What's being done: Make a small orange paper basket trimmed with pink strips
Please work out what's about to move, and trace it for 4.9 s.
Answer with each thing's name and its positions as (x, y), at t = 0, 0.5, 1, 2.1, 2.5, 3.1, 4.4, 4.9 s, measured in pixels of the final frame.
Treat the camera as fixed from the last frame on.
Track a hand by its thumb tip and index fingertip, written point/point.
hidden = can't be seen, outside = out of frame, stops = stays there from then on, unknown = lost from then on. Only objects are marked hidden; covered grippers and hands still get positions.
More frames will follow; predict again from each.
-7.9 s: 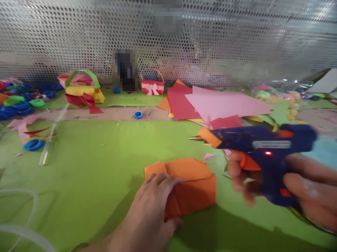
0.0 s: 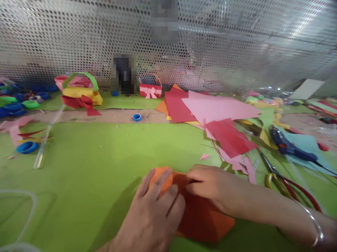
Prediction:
left hand: (177, 205)/(181, 202) (167, 196)/(178, 188) (171, 199)/(179, 187) (163, 198)/(180, 180) (164, 201)/(180, 181) (166, 202)/(184, 181) (174, 206)/(183, 182) (166, 206)/(178, 184)
right hand: (196, 193)/(196, 201) (192, 194)/(190, 200) (213, 179)/(211, 185) (212, 176)/(213, 180) (211, 177)/(211, 182) (214, 180)/(205, 185) (222, 185)/(204, 175) (206, 187)/(201, 191)

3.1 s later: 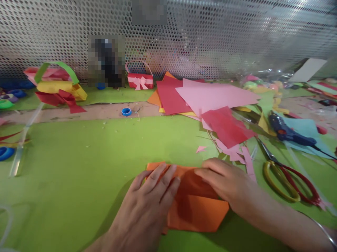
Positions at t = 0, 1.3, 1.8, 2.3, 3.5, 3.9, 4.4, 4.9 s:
folded orange paper: (186, 197) (186, 195) (185, 196) (184, 197) (179, 195) (181, 194) (185, 196) (186, 195)
left hand: (160, 201)/(179, 178) (168, 204)/(178, 178) (161, 204)/(173, 181) (167, 191)/(174, 181) (173, 197)/(169, 206) (170, 197)/(169, 205) (174, 200)/(173, 204) (162, 188)/(169, 163)
right hand: (210, 174)/(200, 179) (218, 178)/(199, 169) (202, 182)/(197, 185) (214, 205)/(204, 176) (200, 216)/(193, 211) (250, 232)/(218, 205) (230, 241)/(203, 218) (248, 225)/(211, 199)

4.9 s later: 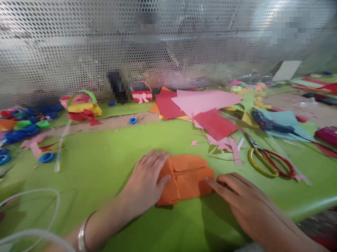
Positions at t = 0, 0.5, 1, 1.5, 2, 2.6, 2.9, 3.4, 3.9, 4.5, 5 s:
folded orange paper: (183, 178) (169, 167) (164, 156) (168, 161) (172, 174) (174, 172) (172, 173) (171, 164) (172, 168) (173, 169) (174, 171)
left hand: (165, 173)/(169, 155) (164, 172)/(158, 155) (167, 159)/(166, 159) (164, 161)/(166, 162) (158, 169)/(160, 164) (160, 166)/(163, 158) (164, 162)/(165, 168) (161, 164)/(164, 164) (160, 171)/(158, 172) (160, 167)/(161, 170) (159, 167)/(159, 170)
right hand: (234, 196)/(204, 180) (208, 152)/(202, 133) (166, 159)/(163, 156) (171, 155)/(168, 153) (178, 162)/(172, 163) (176, 159)/(170, 156) (172, 161)/(168, 160) (175, 161)/(173, 160) unknown

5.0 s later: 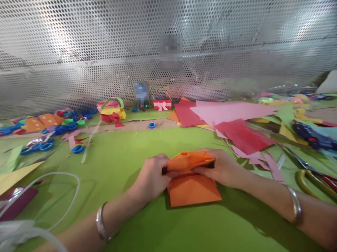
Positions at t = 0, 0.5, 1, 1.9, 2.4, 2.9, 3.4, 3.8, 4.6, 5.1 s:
folded orange paper: (193, 179) (192, 179) (194, 182) (201, 204) (203, 203) (200, 192) (196, 179) (198, 181) (200, 192) (201, 198)
left hand: (175, 172)/(176, 175) (175, 172)/(174, 175) (175, 181)/(174, 181) (171, 183)/(172, 193) (167, 215)/(173, 204) unknown
right hand: (194, 169)/(192, 165) (194, 172)/(196, 171) (195, 171)/(197, 171) (202, 180)/(192, 182) (215, 184)/(194, 182) (210, 174)/(201, 173) (199, 173)/(199, 174) (201, 169)/(199, 173) (204, 169)/(193, 173) (206, 168)/(195, 176)

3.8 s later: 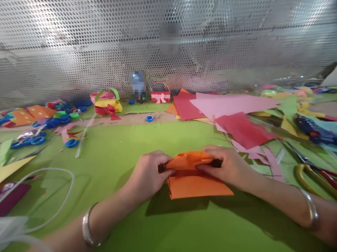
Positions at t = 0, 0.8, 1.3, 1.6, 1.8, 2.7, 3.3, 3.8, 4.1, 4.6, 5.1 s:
folded orange paper: (195, 176) (196, 187) (198, 192) (198, 196) (198, 196) (196, 194) (188, 186) (188, 173) (189, 166) (189, 169) (198, 171)
left hand: (171, 170)/(171, 174) (168, 167)/(178, 171) (174, 170)/(183, 169) (178, 171)/(178, 173) (178, 176)/(177, 177) (150, 180)/(159, 183) (175, 200)/(173, 157) (176, 184)/(170, 149) (175, 178)/(166, 140) (185, 171)/(180, 156) (184, 183)/(185, 168)
right hand: (198, 164)/(197, 168) (201, 164)/(190, 168) (204, 163)/(192, 171) (201, 166)/(192, 171) (201, 168)/(194, 171) (201, 170)/(204, 176) (210, 179)/(191, 164) (204, 167)/(190, 152) (211, 153)/(196, 151) (218, 163)/(195, 168) (212, 167)/(194, 160)

